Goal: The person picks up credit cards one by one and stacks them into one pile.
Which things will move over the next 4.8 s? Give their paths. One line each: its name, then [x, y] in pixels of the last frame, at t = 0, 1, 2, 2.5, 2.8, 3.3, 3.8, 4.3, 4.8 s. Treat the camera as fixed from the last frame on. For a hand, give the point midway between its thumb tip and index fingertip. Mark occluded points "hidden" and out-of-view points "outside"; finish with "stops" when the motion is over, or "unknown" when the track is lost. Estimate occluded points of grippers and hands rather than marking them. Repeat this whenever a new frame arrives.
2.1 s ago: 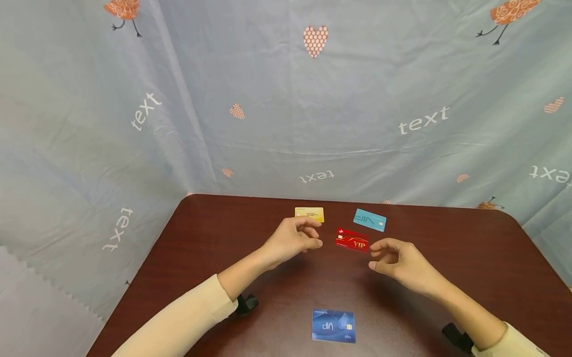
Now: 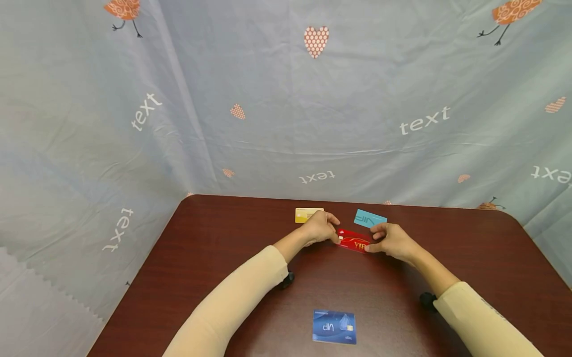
red VIP card: [354, 241] [354, 241] [353, 241] [353, 241] [353, 241] [353, 243] [350, 245] [346, 245] [342, 248]
left hand: [328, 233] [328, 237] [327, 237] [327, 234] [329, 233] [328, 236] [325, 236] [320, 237] [316, 240]

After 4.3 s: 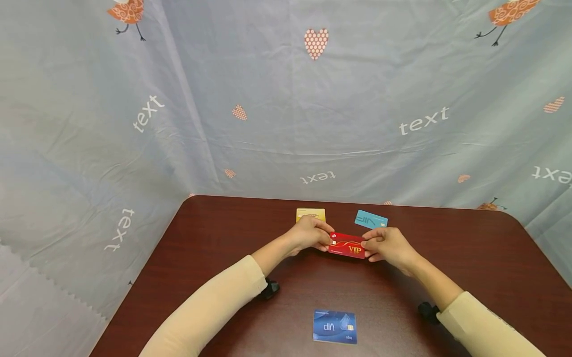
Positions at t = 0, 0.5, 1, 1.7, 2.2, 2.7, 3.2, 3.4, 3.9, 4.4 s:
red VIP card: [347, 245] [343, 248] [340, 253] [337, 266] [335, 278] [335, 288] [336, 299] [336, 304] [337, 315] [337, 321]
left hand: [321, 237] [317, 240] [314, 246] [310, 259] [309, 270] [309, 279] [308, 291] [308, 296] [309, 306] [307, 312]
right hand: [349, 240] [345, 243] [342, 247] [338, 259] [335, 270] [336, 279] [335, 290] [335, 294] [336, 305] [338, 311]

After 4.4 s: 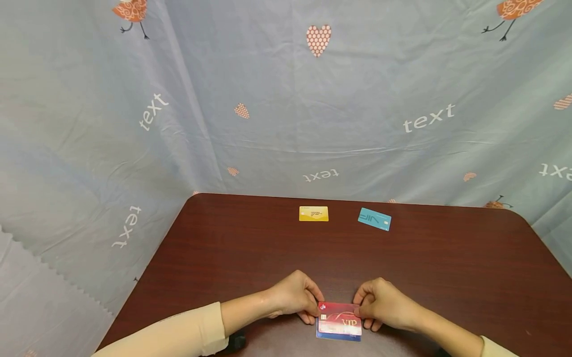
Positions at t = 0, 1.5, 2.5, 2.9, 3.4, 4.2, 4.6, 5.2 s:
left hand: [310, 309] [308, 311] [297, 263] [292, 246] [288, 232] [284, 217] [287, 212] [289, 209]
right hand: [340, 309] [340, 314] [336, 269] [331, 251] [327, 235] [321, 220] [319, 212] [314, 209]

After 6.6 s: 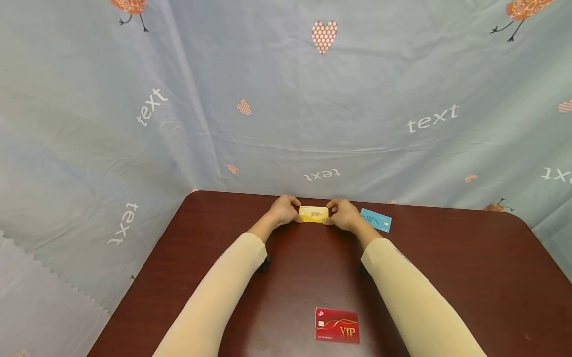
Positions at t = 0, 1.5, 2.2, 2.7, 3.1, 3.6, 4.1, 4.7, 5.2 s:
yellow VIP card: [314, 214] [315, 222] [320, 231] [324, 238] [326, 244] [329, 254] [332, 266] [335, 280] [338, 295]
left hand: [291, 212] [292, 217] [295, 226] [299, 232] [300, 238] [303, 247] [305, 258] [308, 272] [311, 285]
right hand: [312, 212] [315, 217] [320, 225] [325, 232] [326, 239] [329, 248] [331, 260] [334, 273] [338, 288]

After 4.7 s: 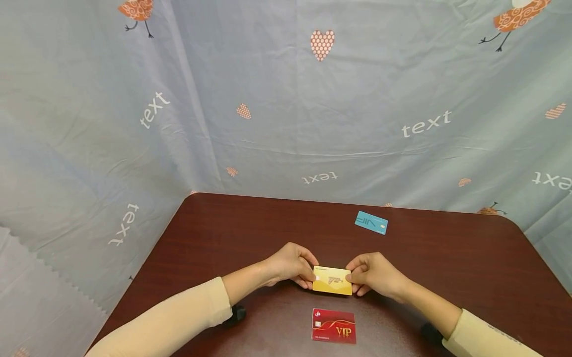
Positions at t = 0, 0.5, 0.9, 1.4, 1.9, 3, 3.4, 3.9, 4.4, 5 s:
yellow VIP card: [333, 281] [335, 295] [335, 305] [336, 315] [335, 321] stops
left hand: [306, 273] [308, 285] [308, 295] [308, 305] [308, 311] [305, 315] [305, 315] [305, 314] [305, 296] [310, 267]
right hand: [331, 274] [335, 288] [335, 296] [335, 307] [336, 313] [336, 316] [336, 316] [336, 316] [340, 303] [353, 280]

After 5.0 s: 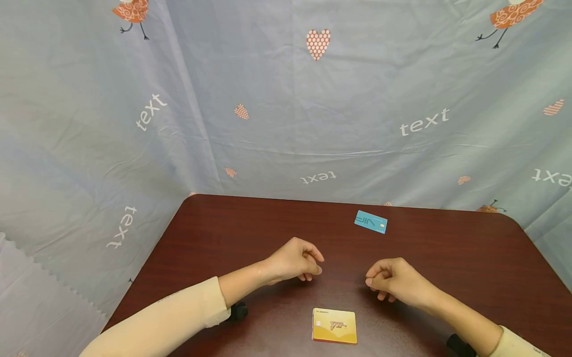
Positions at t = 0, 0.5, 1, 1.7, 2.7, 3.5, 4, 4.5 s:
left hand: [310, 267] [313, 251] [316, 238] [327, 222] [331, 214] [336, 218] [341, 218] [341, 220]
right hand: [353, 280] [362, 265] [368, 252] [370, 232] [370, 222] [368, 227] stops

